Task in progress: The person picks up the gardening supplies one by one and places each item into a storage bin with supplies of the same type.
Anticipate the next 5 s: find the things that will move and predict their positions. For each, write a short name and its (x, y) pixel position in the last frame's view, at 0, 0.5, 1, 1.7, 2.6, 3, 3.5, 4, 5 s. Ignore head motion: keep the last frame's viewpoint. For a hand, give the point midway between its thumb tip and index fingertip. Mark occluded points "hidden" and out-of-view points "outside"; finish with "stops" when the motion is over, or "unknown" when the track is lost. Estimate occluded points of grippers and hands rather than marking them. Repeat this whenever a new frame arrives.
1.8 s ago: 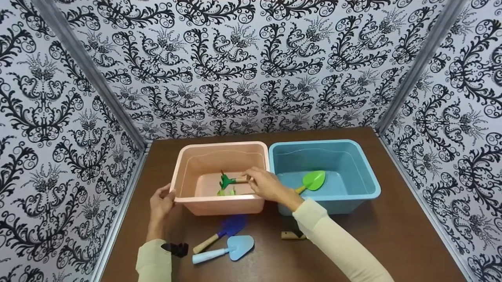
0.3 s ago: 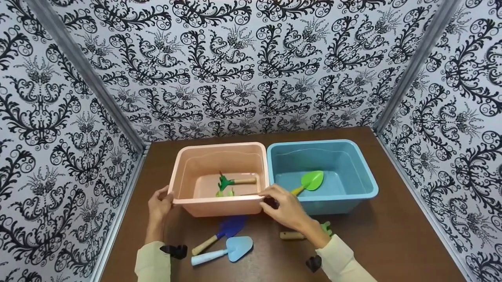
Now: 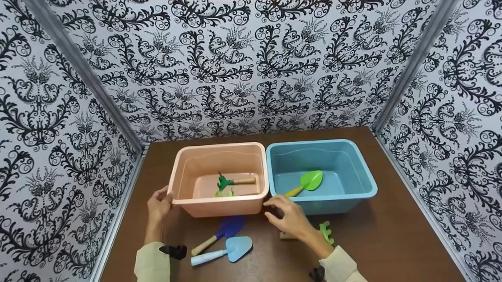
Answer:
right hand: (266, 212) (275, 224) (285, 232) (295, 236) (295, 235) (294, 236) (294, 237) (293, 239) (287, 235)

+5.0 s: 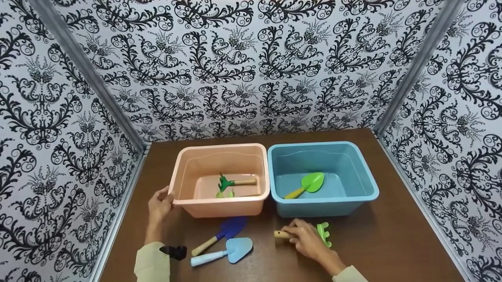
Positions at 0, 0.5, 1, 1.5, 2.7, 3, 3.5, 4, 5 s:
light green hand rake with wooden handle: (303, 235) (298, 230) (296, 228) (293, 222) (283, 205) (279, 203) (273, 194) (265, 190) (254, 181)
right hand: (287, 237) (282, 233) (279, 228) (275, 222) (265, 208) (261, 205) (256, 198) (251, 194) (238, 185)

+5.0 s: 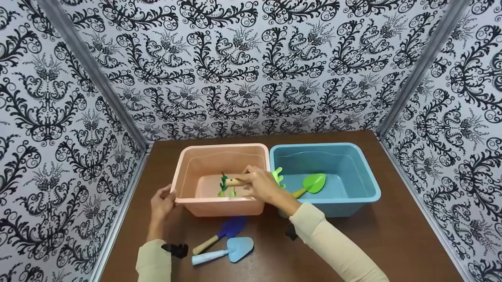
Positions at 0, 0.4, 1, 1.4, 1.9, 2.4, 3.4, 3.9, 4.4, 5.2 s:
light green hand rake with wooden handle: (256, 181) (251, 176) (247, 171) (243, 176) (242, 177) (241, 180) (240, 186) (238, 193) stops
right hand: (240, 184) (235, 179) (230, 174) (227, 179) (227, 180) (229, 180) (229, 185) (231, 185) (230, 180) (237, 182)

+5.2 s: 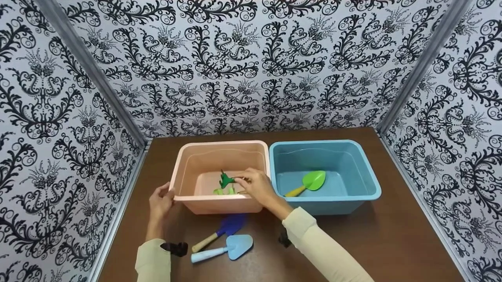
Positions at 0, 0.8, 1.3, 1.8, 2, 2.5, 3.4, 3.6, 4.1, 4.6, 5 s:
left hand: (172, 189) (171, 192) (168, 197) (174, 208) (182, 214) (197, 228) (213, 246) (213, 248) (215, 256) (213, 257) (210, 253)
right hand: (236, 180) (249, 186) (258, 185) (278, 179) (289, 176) (318, 173) (370, 179) (372, 182) (369, 185) stops

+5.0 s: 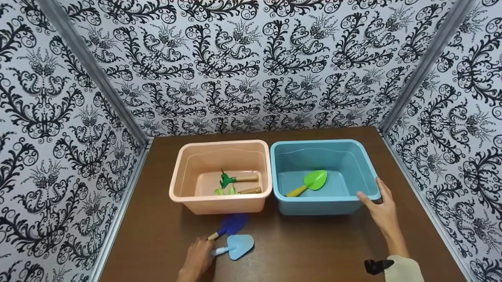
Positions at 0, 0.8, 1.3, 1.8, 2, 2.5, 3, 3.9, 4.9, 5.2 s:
light blue trowel: (227, 249) (227, 247) (229, 247) (230, 243) (233, 242) (237, 234) (246, 227) (262, 218) (286, 199) (290, 192)
left hand: (211, 253) (213, 255) (214, 256) (218, 252) (219, 252) (227, 247) (238, 242) (259, 231) (281, 212) (283, 204)

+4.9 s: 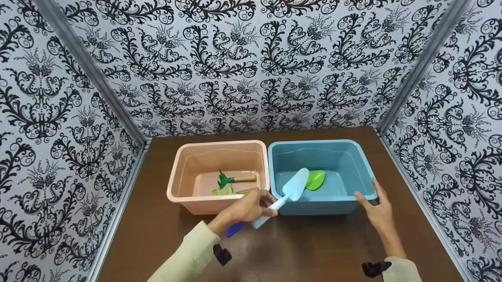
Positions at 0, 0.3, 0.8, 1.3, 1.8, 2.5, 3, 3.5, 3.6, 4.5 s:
light blue trowel: (283, 199) (287, 192) (296, 180) (304, 172) (313, 173) (316, 174) (312, 177) (310, 183) (309, 183) (305, 192)
left hand: (278, 212) (281, 204) (288, 192) (298, 183) (306, 182) (309, 182) (304, 185) (300, 189) stops

